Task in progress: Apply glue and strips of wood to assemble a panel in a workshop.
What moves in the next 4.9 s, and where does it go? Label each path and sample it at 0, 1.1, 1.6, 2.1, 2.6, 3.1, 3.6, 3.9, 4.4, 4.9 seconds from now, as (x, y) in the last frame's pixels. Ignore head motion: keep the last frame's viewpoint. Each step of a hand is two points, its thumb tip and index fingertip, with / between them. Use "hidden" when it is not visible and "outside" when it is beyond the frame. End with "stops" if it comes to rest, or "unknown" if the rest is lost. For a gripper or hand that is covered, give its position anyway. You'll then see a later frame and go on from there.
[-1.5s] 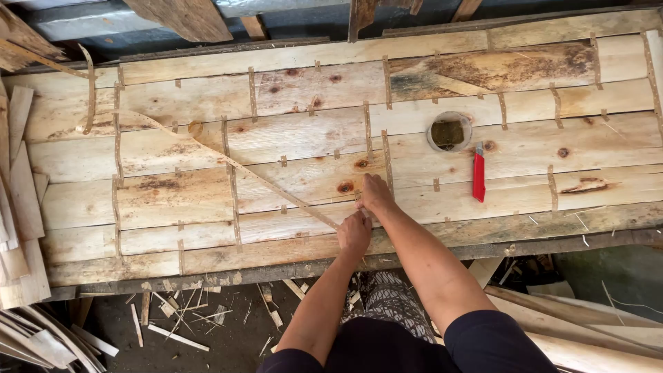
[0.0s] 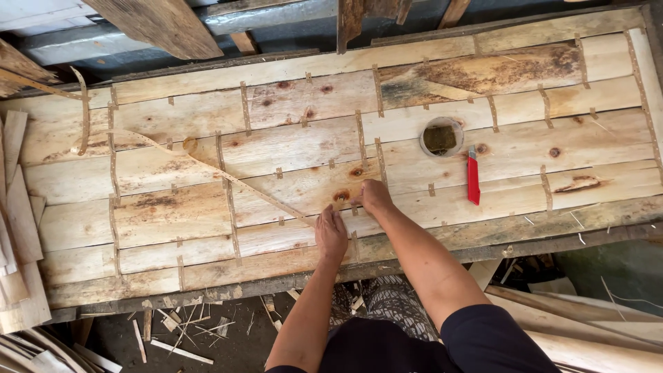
short strip of brown paper tape: (343, 206) (352, 213) (350, 213) (351, 215) (347, 213) (347, 214) (345, 216) (346, 217) (346, 217) (350, 248)
left hand: (336, 211)/(332, 207) (345, 217)/(341, 218) (345, 222)/(341, 218) (345, 221)/(341, 216) (341, 219)/(335, 206) (341, 218)/(335, 206) (340, 220)/(333, 208) (340, 222)/(335, 211) (340, 221)/(333, 208) (342, 226)/(338, 224)
right hand: (350, 203)/(365, 196) (356, 211)/(363, 196) (351, 203)/(365, 196) (349, 201)/(365, 196) (355, 206)/(368, 194) (355, 214)/(367, 198) (350, 203)/(367, 199) (349, 201)/(365, 200) (357, 222)/(364, 200) (412, 210)/(407, 206)

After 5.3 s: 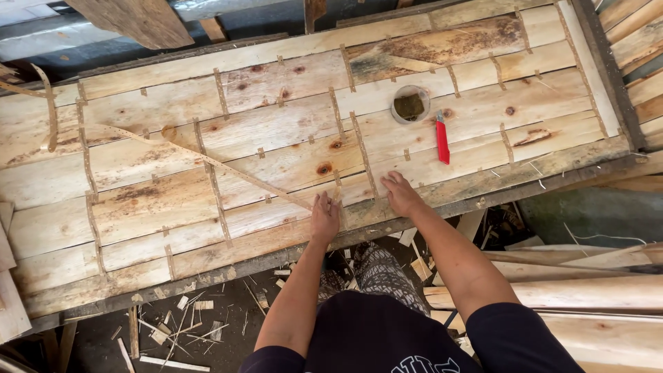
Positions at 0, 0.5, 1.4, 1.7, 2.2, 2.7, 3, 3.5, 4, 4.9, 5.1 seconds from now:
short strip of brown paper tape: (340, 207) (358, 190) (383, 188) (391, 182) (387, 165) (384, 152) (389, 147) (393, 138) (409, 137) (431, 133) (429, 132)
clear plastic cup with sponge: (410, 105) (410, 105) (410, 105) (410, 105) (410, 105) (410, 105) (410, 105) (408, 115) (427, 131) stops
left hand: (335, 202)/(329, 194) (357, 196)/(352, 198) (387, 193)/(383, 194) (395, 187)/(392, 191) (389, 169)/(386, 172) (386, 156)/(384, 160) (388, 151)/(387, 153) (393, 143)/(392, 146) (410, 142)/(407, 146) (424, 140)/(420, 152) (419, 141)/(415, 154)
right hand: (390, 193)/(382, 178) (390, 190)/(378, 175) (428, 174)/(419, 168) (425, 181)/(418, 173) (424, 160)/(424, 155) (451, 147)/(452, 135) (429, 120)/(436, 107) (419, 121)/(421, 106) (439, 134)/(438, 123) (440, 121)/(444, 120) (440, 120)/(445, 106)

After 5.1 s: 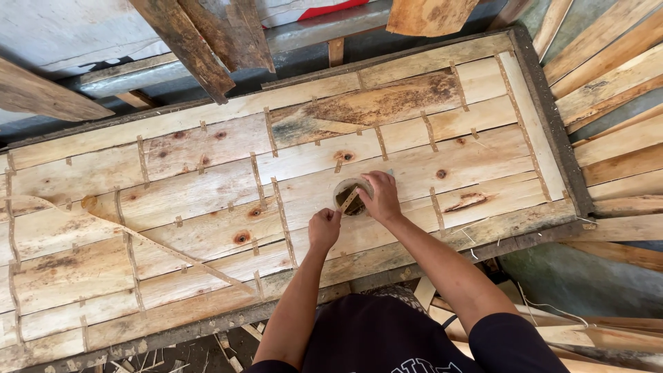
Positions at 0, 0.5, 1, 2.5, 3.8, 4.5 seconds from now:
short strip of brown paper tape: (349, 200) (347, 198) (347, 198) (377, 212) (414, 205) (480, 163)
left hand: (339, 209)/(338, 220) (341, 207)/(335, 220) (343, 208)/(335, 221) (370, 227)/(366, 235) (408, 215)/(404, 221) (479, 176)/(474, 182)
right hand: (358, 190)/(363, 175) (346, 200)/(368, 170) (342, 203)/(370, 174) (384, 199)/(385, 200) (423, 190)/(425, 191) (483, 147)/(486, 147)

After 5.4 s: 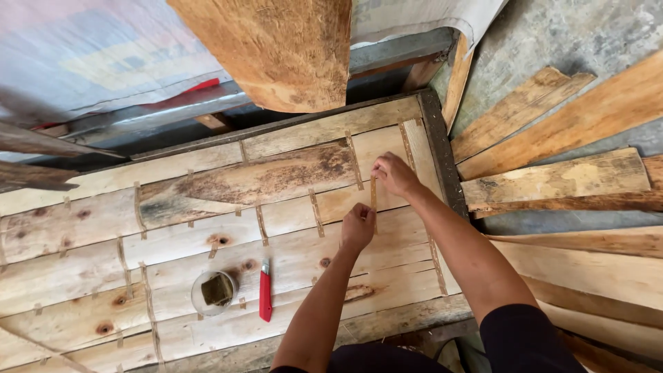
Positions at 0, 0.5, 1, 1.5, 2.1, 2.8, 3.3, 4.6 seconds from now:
short strip of brown paper tape: (373, 194) (384, 178) (385, 178) (386, 159) (379, 153) (380, 154) (379, 156) (381, 159)
left hand: (373, 210)/(369, 214) (369, 160)/(367, 137) stops
right hand: (372, 173)/(377, 172) (386, 150)/(388, 145) (387, 149)/(389, 147) (378, 132)/(380, 130) (371, 126)/(375, 124) (370, 127)/(375, 123) (369, 129)/(376, 120) (372, 139)/(384, 124)

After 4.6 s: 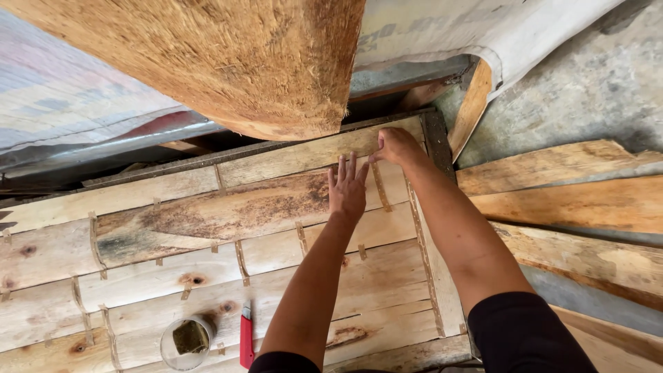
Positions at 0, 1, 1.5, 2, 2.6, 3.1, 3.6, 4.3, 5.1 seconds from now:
short strip of brown paper tape: (380, 186) (382, 181) (385, 179) (379, 209) (311, 225) (270, 272) (210, 323) (187, 336) (194, 323)
clear plastic cup with sponge: (186, 342) (186, 342) (186, 342) (186, 342) (186, 342) (186, 342) (186, 342) (201, 319) (193, 323)
left hand: (362, 186)/(367, 161) (395, 201)/(393, 209) (389, 213)/(388, 205) (385, 223)/(382, 225) (319, 248)/(321, 254) (277, 295)/(284, 299) (217, 349)/(225, 350) (187, 360)/(196, 364) (195, 338)/(201, 348)
right hand: (370, 164)/(385, 147) (370, 163)/(385, 146) (370, 165)/(388, 139) (369, 166)/(383, 150) (372, 172)/(380, 158) (365, 212)/(367, 192) (253, 312)/(260, 306) (208, 321)/(217, 301) (186, 338)/(203, 294)

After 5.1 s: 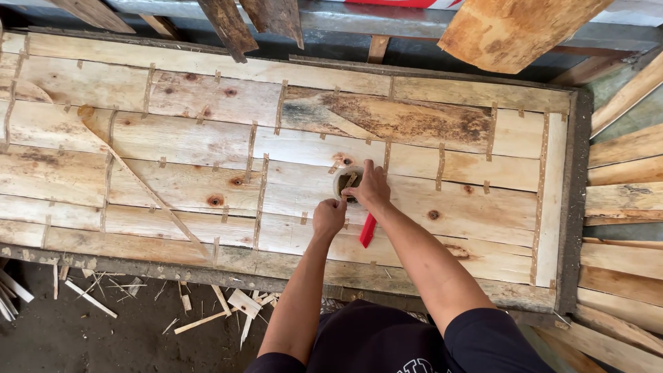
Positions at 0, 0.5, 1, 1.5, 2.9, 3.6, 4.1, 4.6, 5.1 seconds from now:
short strip of brown paper tape: (348, 186) (347, 199) (387, 188) (430, 178) (447, 138) (443, 131) stops
left hand: (345, 198)/(341, 212) (344, 212)/(341, 225) (382, 206)/(378, 218) (425, 194)/(422, 206) (432, 122)/(437, 100) stops
right hand: (342, 194)/(365, 165) (349, 181)/(369, 167) (399, 163)/(395, 166) (439, 157)/(440, 158) (449, 117)/(453, 117) (443, 106)/(447, 106) (445, 101)/(449, 101) (448, 95)/(457, 96) (442, 104)/(455, 97)

